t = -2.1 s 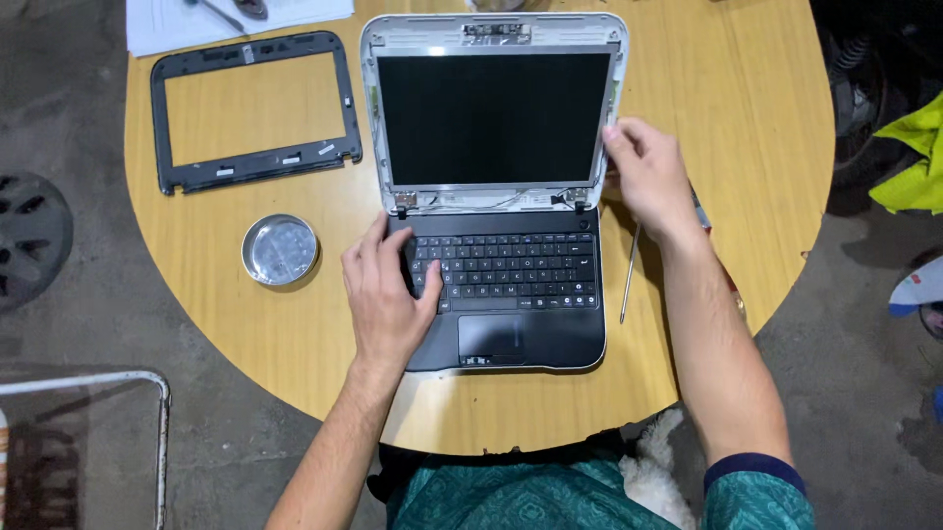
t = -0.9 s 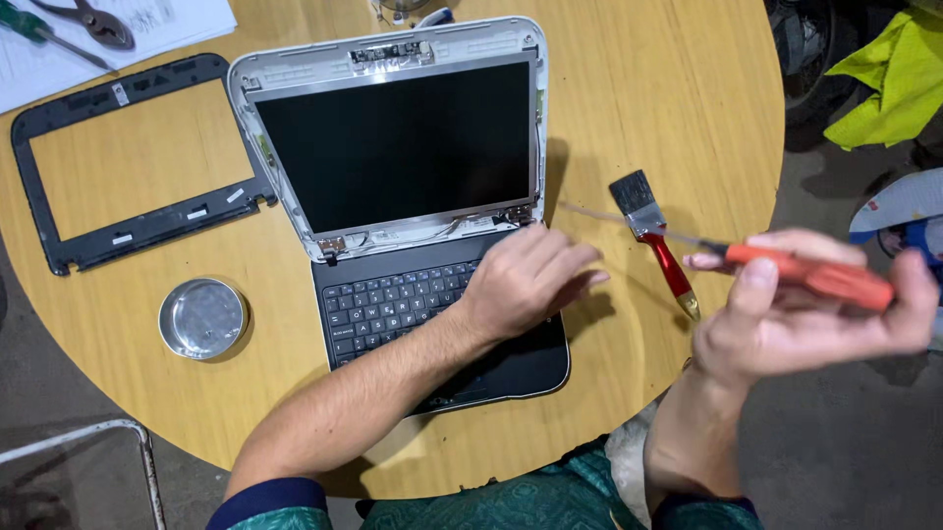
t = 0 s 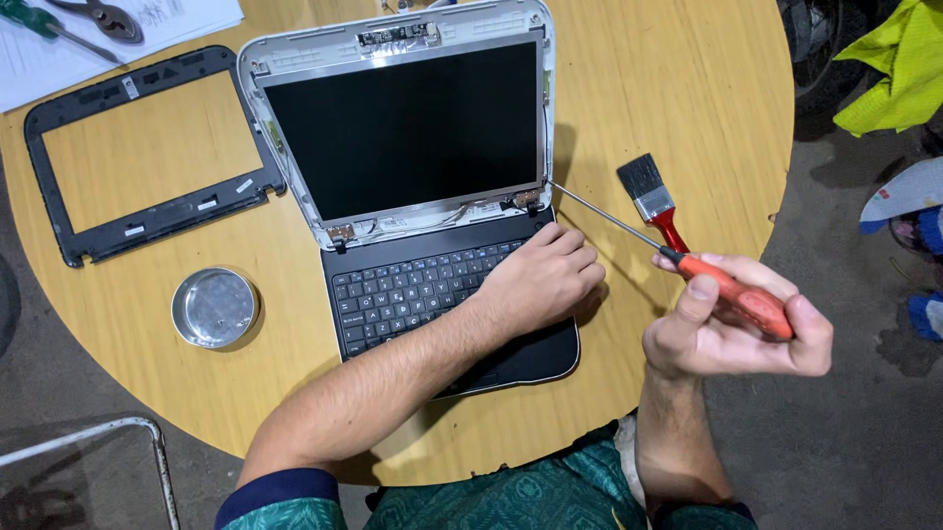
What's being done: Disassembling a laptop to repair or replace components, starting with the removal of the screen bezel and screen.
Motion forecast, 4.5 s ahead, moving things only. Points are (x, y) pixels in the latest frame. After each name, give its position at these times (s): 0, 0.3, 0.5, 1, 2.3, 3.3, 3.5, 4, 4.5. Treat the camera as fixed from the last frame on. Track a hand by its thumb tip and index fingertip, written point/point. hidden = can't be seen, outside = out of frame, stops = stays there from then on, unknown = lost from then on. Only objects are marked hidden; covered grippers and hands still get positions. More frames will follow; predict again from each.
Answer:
orange-handled screwdriver: (678, 259) (671, 257) (671, 258) (667, 258) (663, 242) (618, 270) (623, 264) (632, 257) (733, 225)
left hand: (600, 279)/(577, 280) (605, 282)/(577, 282) (602, 281)/(577, 280) (599, 280)/(579, 281) (606, 283)/(578, 281) (578, 209)/(573, 213) (575, 208)/(581, 194) (562, 200)/(551, 203) (505, 219)/(516, 201)
right hand: (715, 280)/(796, 302) (705, 276)/(788, 300) (704, 277)/(785, 303) (699, 283)/(781, 305) (743, 309)/(770, 312) (575, 245)/(612, 248) (579, 239)/(618, 247) (572, 230)/(586, 230) (687, 222)/(671, 209)

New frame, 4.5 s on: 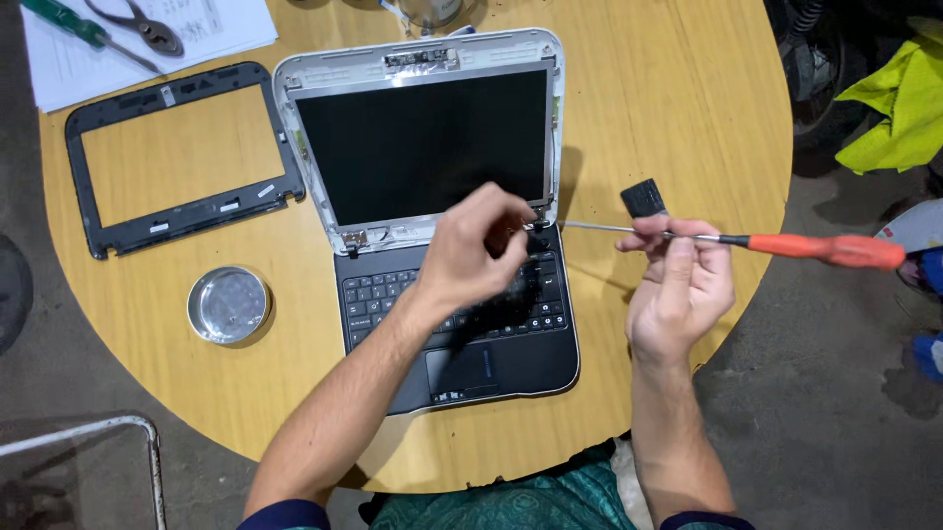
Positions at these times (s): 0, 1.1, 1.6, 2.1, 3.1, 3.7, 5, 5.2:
orange-handled screwdriver: (732, 240) (488, 242) (463, 232) (464, 233) (459, 240) (461, 240) (414, 257) (296, 261)
small round metal tin: (228, 305) (228, 305) (228, 305) (228, 305) (216, 302) (195, 301) (205, 297) (210, 296)
left hand: (515, 228)/(527, 211) (210, 342)/(212, 342) (184, 293)/(164, 299) (157, 306)/(135, 292) (255, 328)/(220, 308) (189, 337)/(181, 326) (209, 338)/(193, 334) (196, 335)/(197, 335)
right hand: (689, 237)/(674, 225) (464, 269)/(460, 265) (443, 260)/(443, 255) (443, 261)/(444, 258) (441, 271)/(439, 269) (441, 270)/(439, 268) (402, 293)/(401, 287) (283, 320)/(295, 299)

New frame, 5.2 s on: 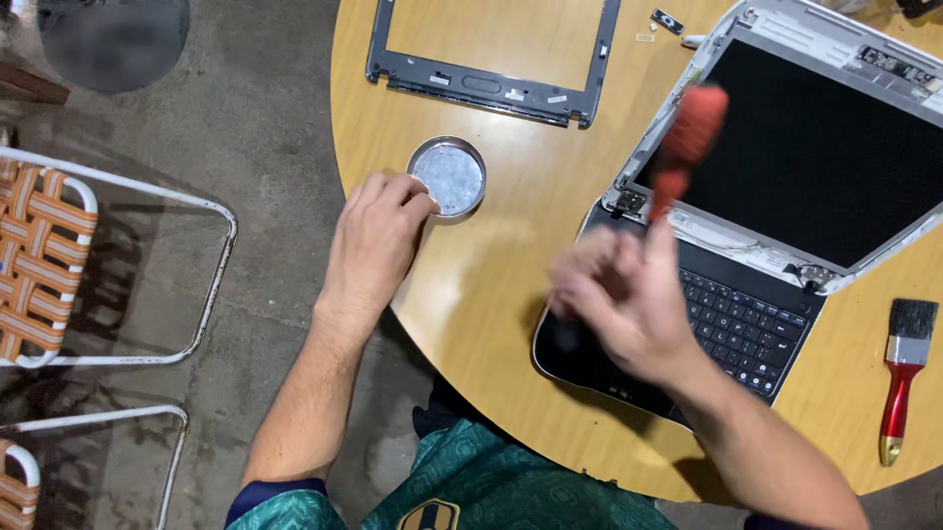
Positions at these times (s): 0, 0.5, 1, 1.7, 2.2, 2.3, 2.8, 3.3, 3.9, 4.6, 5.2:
orange-handled screwdriver: (654, 224) (476, 129) (477, 129) (481, 131) (482, 132) (485, 131) (922, 332) outside outside outside outside
left hand: (430, 211)/(431, 211) (414, 210)/(423, 194) (418, 198)/(415, 207) (436, 233)/(457, 193) (433, 246)/(464, 179) (421, 242)/(448, 173) (596, 358)/(629, 346) outside outside outside outside
right hand: (590, 268)/(629, 260) (439, 232)/(480, 161) (450, 229)/(482, 159) (452, 224)/(486, 165) (448, 222)/(488, 162) (447, 234)/(492, 162) (886, 328)/(820, 337) outside outside outside outside

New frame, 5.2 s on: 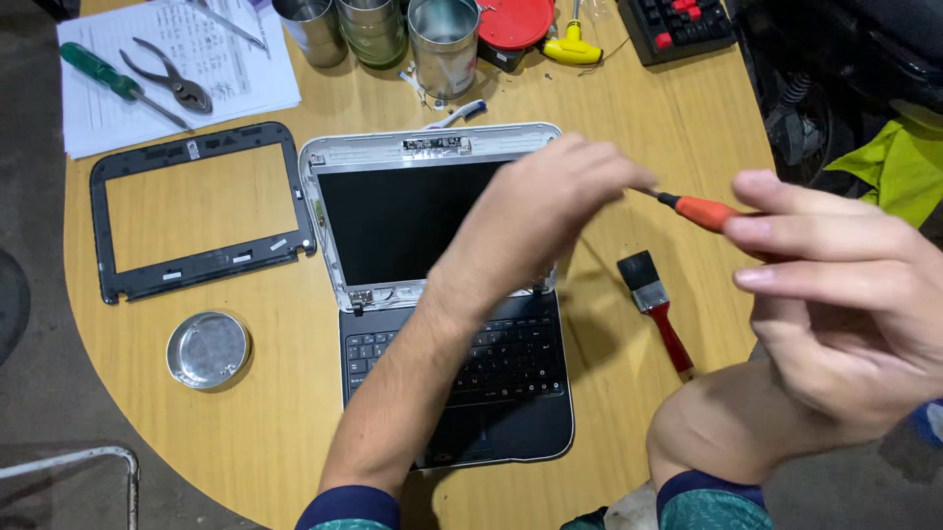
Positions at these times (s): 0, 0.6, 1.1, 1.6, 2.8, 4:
orange-handled screwdriver: (675, 202) (641, 208) (630, 214) (649, 182) (569, 196) (389, 312)
left hand: (620, 209)/(654, 180) (615, 188)/(590, 186) (605, 184)/(581, 187) (606, 175)/(608, 170) (415, 310)/(416, 281) (171, 347)/(159, 350)
right hand: (766, 252)/(763, 267) (606, 232)/(637, 200) (596, 216)/(614, 193) (604, 187)/(653, 161) (525, 229)/(522, 210) (382, 341)/(377, 329)

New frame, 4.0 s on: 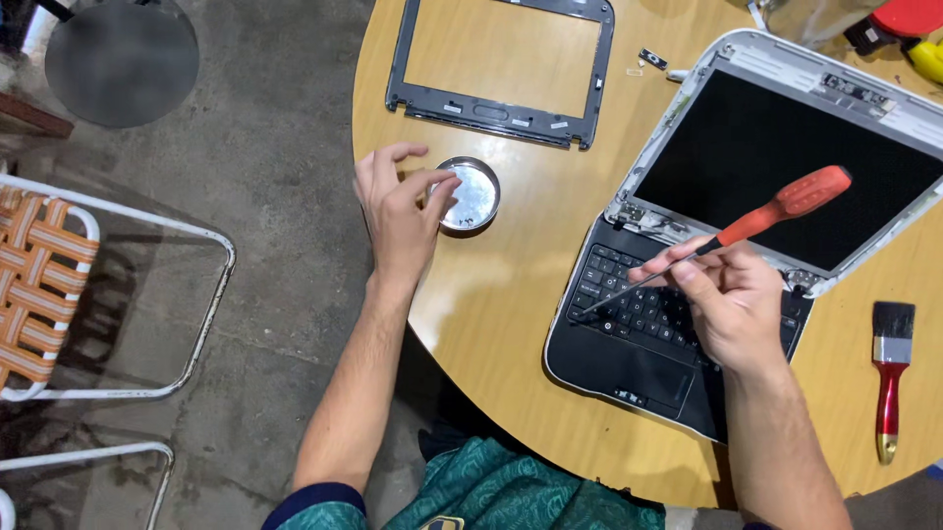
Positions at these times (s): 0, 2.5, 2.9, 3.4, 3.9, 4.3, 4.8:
orange-handled screwdriver: (707, 247) (650, 311) (650, 300) (642, 300) (643, 294) (647, 294) (653, 299)
left hand: (457, 181)/(450, 178) outside (643, 368)/(654, 338) (644, 364)/(655, 345) (648, 359)/(656, 335) (669, 331)/(675, 318) (692, 315)/(661, 312)
right hand: (680, 270)/(677, 256) (647, 289)/(648, 281) (650, 284)/(634, 276) (648, 292)/(627, 277) (646, 286)/(626, 271) (650, 283)/(629, 257) (650, 266)/(648, 253)

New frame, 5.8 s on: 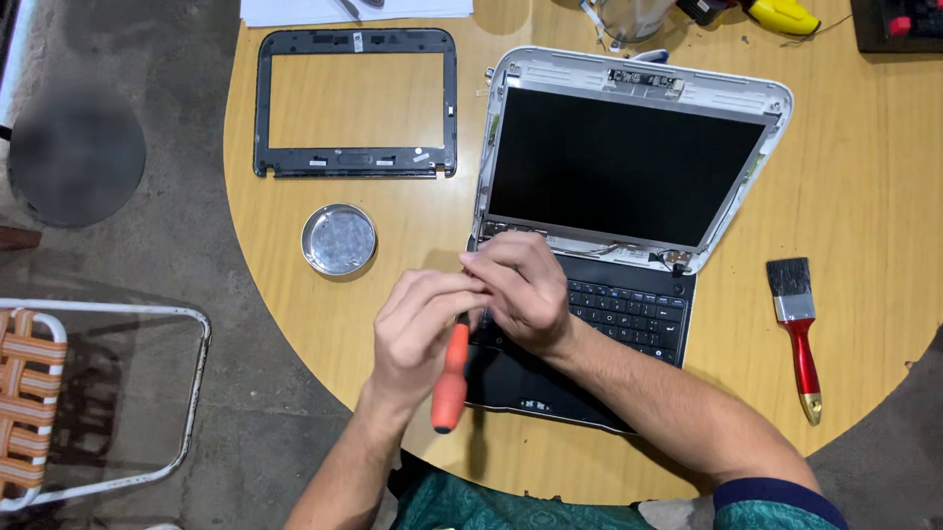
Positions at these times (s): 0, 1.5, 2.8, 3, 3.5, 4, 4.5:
orange-handled screwdriver: (463, 322) (542, 326) (532, 305) (519, 318) (546, 317) (328, 100) (389, 117)
left hand: (484, 300)/(480, 300) (419, 276)/(400, 260) (282, 213)/(256, 204) (253, 228)/(228, 225) (557, 348)/(598, 311) (363, 119)/(344, 43) (411, 130)/(416, 61)
right hand: (477, 311)/(463, 258) (473, 310)/(476, 307) (468, 291)/(460, 295) (462, 296)/(458, 291) (484, 248)/(460, 223) (482, 82)/(472, 65) (508, 242)/(519, 207)

